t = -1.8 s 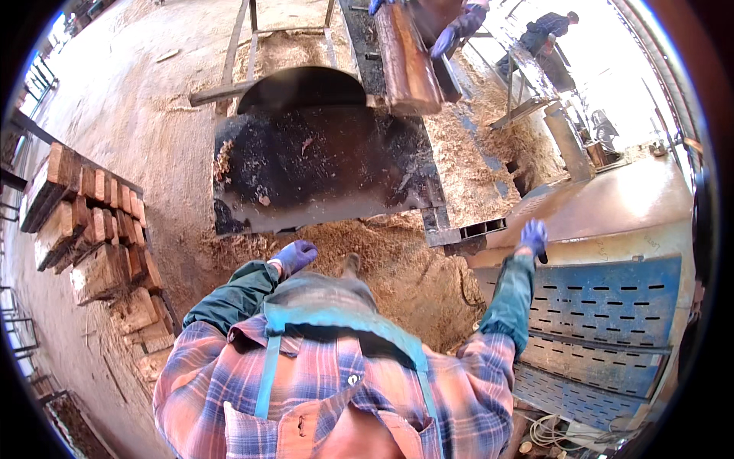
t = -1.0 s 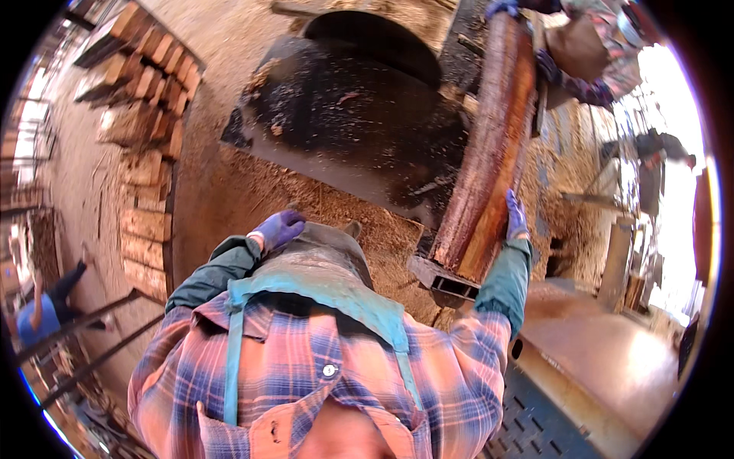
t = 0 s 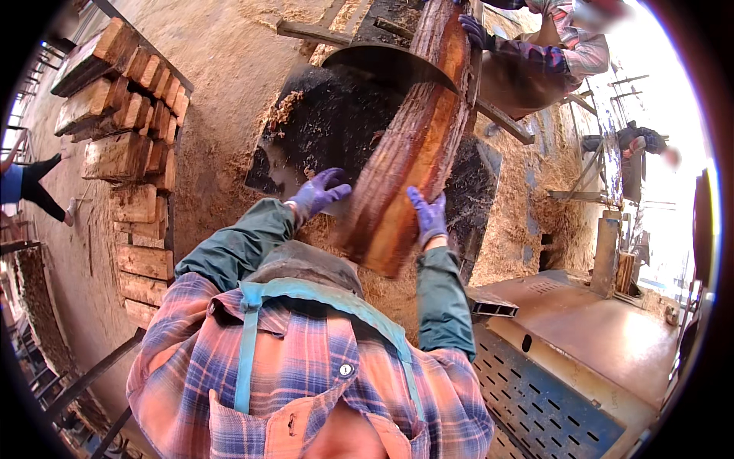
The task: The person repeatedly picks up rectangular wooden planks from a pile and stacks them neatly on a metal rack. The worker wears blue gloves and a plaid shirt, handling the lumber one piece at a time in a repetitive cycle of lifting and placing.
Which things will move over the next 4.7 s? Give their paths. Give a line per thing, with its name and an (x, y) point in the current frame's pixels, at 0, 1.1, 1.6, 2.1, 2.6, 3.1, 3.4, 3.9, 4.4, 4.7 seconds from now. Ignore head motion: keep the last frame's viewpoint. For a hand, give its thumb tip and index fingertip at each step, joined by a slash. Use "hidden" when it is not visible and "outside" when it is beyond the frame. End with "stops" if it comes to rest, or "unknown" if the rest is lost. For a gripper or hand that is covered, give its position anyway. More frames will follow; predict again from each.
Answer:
dark reddish bark slab: (401, 178) (303, 214) (372, 435) hidden hidden hidden hidden hidden hidden hidden
small knotty wood offcut: hidden hidden (453, 176) (453, 176) (453, 176) (413, 161) (419, 166) (424, 193) (434, 248) (375, 328)
knotty bark-edged slab: hidden hidden (531, 121) (531, 121) (531, 121) (453, 215) (447, 223) (440, 214) (436, 215) (376, 272)
left hand: (345, 186)/(338, 172) (251, 231)/(260, 230) (370, 384)/(370, 389) (316, 355)/(318, 347) (295, 221)/(301, 211) (387, 185)/(385, 154) (392, 175)/(391, 136) (396, 199)/(402, 187) (393, 255)/(397, 223) (365, 290)/(370, 267)
right hand: (408, 190)/(434, 183) (305, 238)/(333, 209) (352, 413)/(372, 410) (357, 374)/(358, 365) (384, 237)/(393, 226) (429, 263)/(451, 271) (427, 268)/(445, 271) (405, 263)/(424, 259) (406, 276)/(406, 266) (352, 358)/(357, 346)

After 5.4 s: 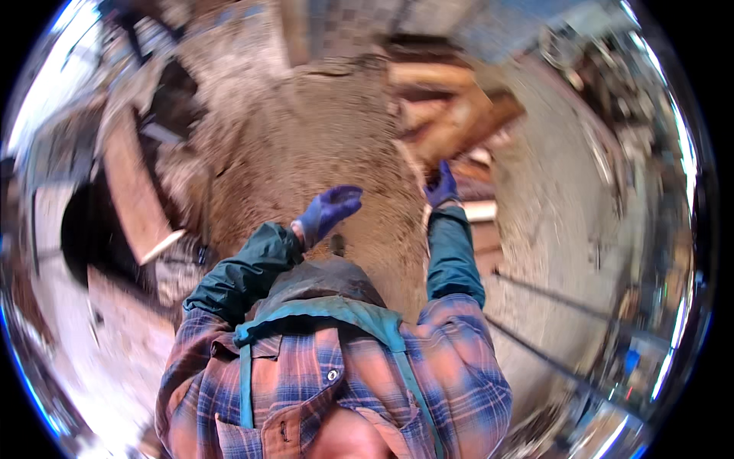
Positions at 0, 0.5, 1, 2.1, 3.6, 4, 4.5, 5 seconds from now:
thick wide wooden plank: (126, 327) (126, 327) (126, 327) hidden (231, 451) (231, 440) stops
wide orange-grained plank: (135, 189) (141, 177) (172, 223) (139, 322) outside stops
wide pale tapered slab: hidden hidden hidden (144, 173) (144, 173) (144, 173) (144, 173) (162, 227)
left hand: (353, 201)/(353, 185) (161, 228)/(149, 231) (177, 219)/(180, 216) (144, 344)/(148, 337) (245, 453)/(245, 449) (241, 445)/(240, 437) (224, 369)/(230, 365) (206, 285)/(197, 282)
right hand: (436, 171)/(429, 164) (191, 187)/(192, 195) (227, 210)/(230, 221) (182, 267)/(193, 274) (204, 422)/(205, 421) (224, 391)/(226, 391) (227, 188)/(241, 185) (168, 180)/(171, 177)

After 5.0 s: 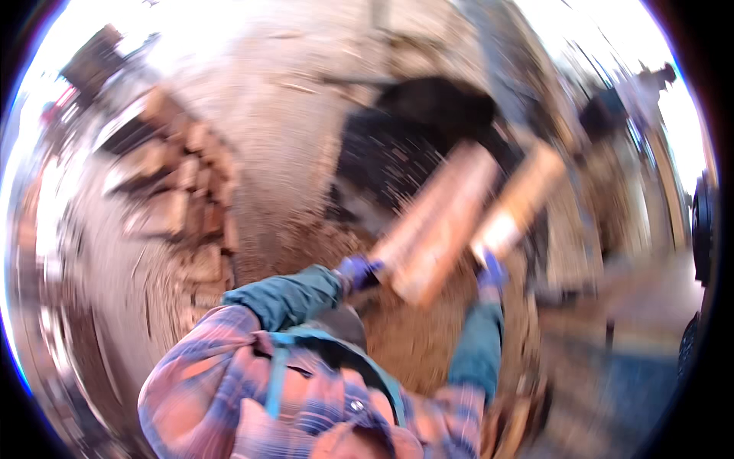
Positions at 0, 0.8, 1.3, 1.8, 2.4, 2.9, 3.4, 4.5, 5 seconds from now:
wide pale tapered slab: (436, 224) (418, 223) (402, 296) (428, 451) hidden hidden hidden hidden hidden
narrow pale wood slab: (518, 203) (416, 219) (396, 313) outside hidden hidden hidden hidden hidden
orange slab with ridged bark: hidden hidden hidden hidden hidden hidden hidden (547, 95) (539, 205)
left hand: (373, 281)/(376, 267) (358, 259)/(360, 265) (396, 295)/(399, 294) outside/(447, 456) (360, 345)/(360, 336) (381, 315)/(377, 314) (366, 321)/(366, 318) (380, 318)/(378, 313) (401, 324)/(395, 320)
right hand: (485, 244)/(484, 241) (420, 270)/(420, 264) (361, 340)/(377, 337) (405, 456)/(407, 449) (375, 385)/(373, 385) (468, 329)/(459, 330) (466, 288)/(462, 295) (613, 267)/(606, 268) (563, 188)/(560, 184)

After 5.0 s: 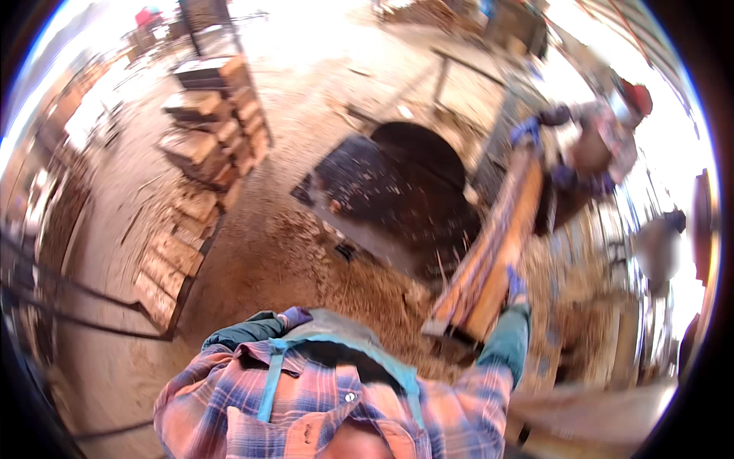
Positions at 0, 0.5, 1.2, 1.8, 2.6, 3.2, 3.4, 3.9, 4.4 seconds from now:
orange slab with ridged bark: (484, 275) (477, 267) (426, 227) (344, 186) (315, 458) hidden hidden hidden hidden
small orange wood offcut: hidden hidden hidden hidden hidden (431, 211) (431, 211) (428, 199) (368, 206)
left hand: (310, 319)/(308, 316) (319, 303)/(318, 301) (376, 252)/(376, 255) (305, 202)/(304, 209) (319, 428)/(322, 431) (317, 369)/(330, 363) (340, 283)/(349, 278) (335, 229)/(341, 225) (367, 230)/(370, 227)
right hand: (510, 262)/(512, 262) (500, 259)/(506, 262) (445, 259)/(450, 243) (342, 196)/(355, 199) (304, 458)/(312, 456) (343, 402)/(343, 393) (383, 315)/(389, 313) (405, 234)/(439, 230) (364, 237)/(381, 228)

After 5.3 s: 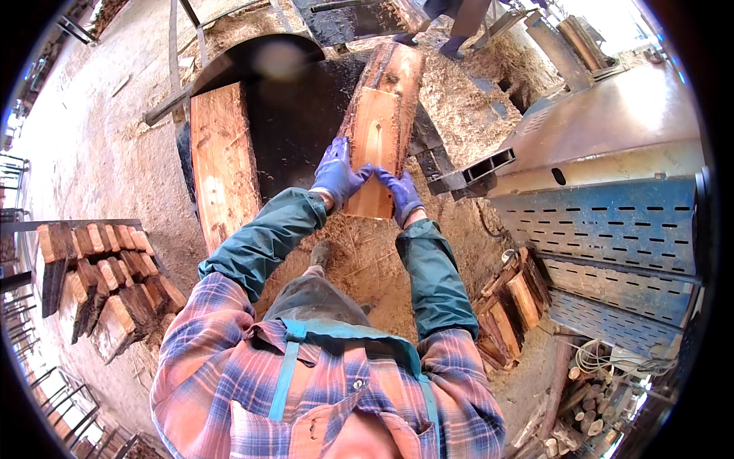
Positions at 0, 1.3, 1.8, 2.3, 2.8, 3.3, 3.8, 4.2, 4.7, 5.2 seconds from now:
thick wide wooden plank: (224, 163) (224, 163) (224, 163) (224, 163) (224, 163) (264, 206) (307, 258) (168, 252) (36, 284) (36, 278)
wide plank with small knots: hidden (400, 138) (380, 146) (392, 251) (230, 221) (263, 214) (328, 271) (167, 271) (22, 280) (22, 278)
left hand: (370, 167)/(342, 137) (414, 309)/(411, 297) (330, 247)/(328, 242) (373, 228)/(365, 216) (219, 211)/(205, 198) (266, 264)/(267, 255) (259, 255)/(281, 246) (139, 277)/(147, 259) (40, 305)/(40, 289) (20, 305)/(22, 306)
right hand: (381, 168)/(386, 166) (477, 296)/(470, 293) (385, 189)/(381, 183) (415, 297)/(406, 284) (309, 232)/(304, 229) (350, 222)/(339, 230) (399, 281)/(389, 284) (235, 243)/(238, 246) (13, 228)/(17, 228) (19, 243)/(18, 244)

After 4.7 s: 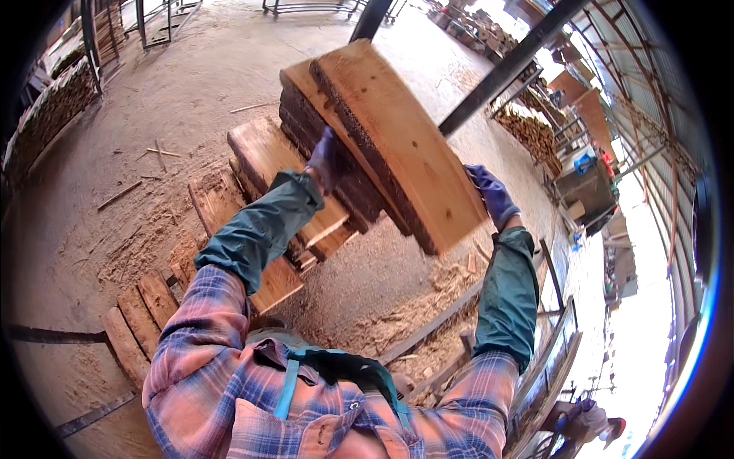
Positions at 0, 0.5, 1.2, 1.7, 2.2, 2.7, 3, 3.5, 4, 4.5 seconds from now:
wide plank with small knots: (399, 143) (386, 117) (389, 107) (410, 132) (410, 163) stops
short pale knotty slab: hidden hidden hidden hidden (513, 438) (513, 438) (513, 438) outside (413, 457) (410, 452)
left hand: (327, 134)/(346, 140) (326, 45)/(320, 45) (336, 88)/(330, 74) (425, 175)/(422, 152) (348, 298)/(349, 294) (324, 457)/(326, 456) outside outside outside/(400, 458) outside/(376, 445)
right hand: (475, 174)/(462, 169) (445, 166)/(443, 157) (442, 161)/(435, 152) (372, 245)/(376, 238) outside outside outside outside outside outside

